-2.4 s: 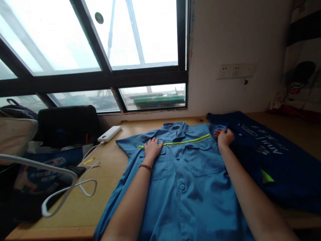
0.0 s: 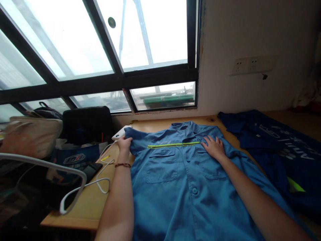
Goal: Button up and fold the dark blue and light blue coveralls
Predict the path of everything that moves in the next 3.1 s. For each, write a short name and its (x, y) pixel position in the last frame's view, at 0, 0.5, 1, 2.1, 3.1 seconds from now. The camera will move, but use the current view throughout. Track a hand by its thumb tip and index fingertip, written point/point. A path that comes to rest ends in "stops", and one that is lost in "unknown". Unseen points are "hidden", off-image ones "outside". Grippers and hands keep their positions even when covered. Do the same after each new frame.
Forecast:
left hand: (132, 139)/(131, 136) (154, 130)/(151, 135) (159, 143)/(155, 139) (171, 136)/(170, 131) (186, 131)/(185, 130)

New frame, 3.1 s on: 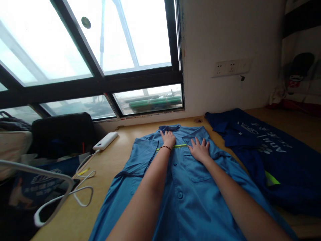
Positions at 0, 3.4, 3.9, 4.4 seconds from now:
light blue work shirt with reflective stripe: (178, 181) (177, 178) (176, 166) (175, 152)
right hand: (189, 146)/(192, 139) (202, 131)/(205, 130) (197, 116)/(200, 117) (206, 101)/(206, 97)

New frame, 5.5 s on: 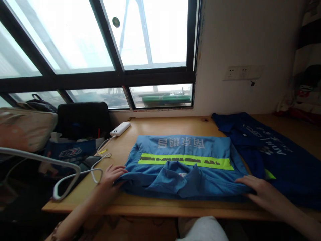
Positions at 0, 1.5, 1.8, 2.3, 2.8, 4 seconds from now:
left hand: (126, 179)/(129, 174) (150, 183)/(153, 177) (154, 180)/(156, 180) (154, 174)/(153, 178) (155, 175)/(157, 167) (200, 205)/(195, 207)
right hand: (248, 191)/(236, 182) (208, 182)/(208, 187) (213, 180)/(210, 182) (210, 173)/(208, 172) (205, 189)/(199, 188) (204, 174)/(205, 169)

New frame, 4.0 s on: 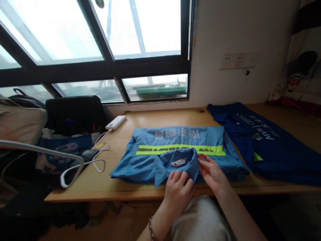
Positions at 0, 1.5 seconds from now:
left hand: (194, 185)/(190, 187) (143, 169)/(139, 159)
right hand: (198, 159)/(199, 155) (214, 169)/(217, 156)

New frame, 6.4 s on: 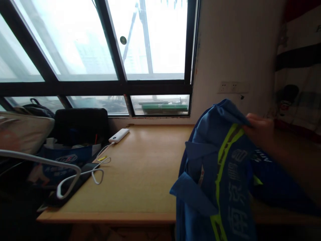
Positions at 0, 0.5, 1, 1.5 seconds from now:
light blue work shirt with reflective stripe: (218, 174) (243, 163) (260, 155) (273, 159)

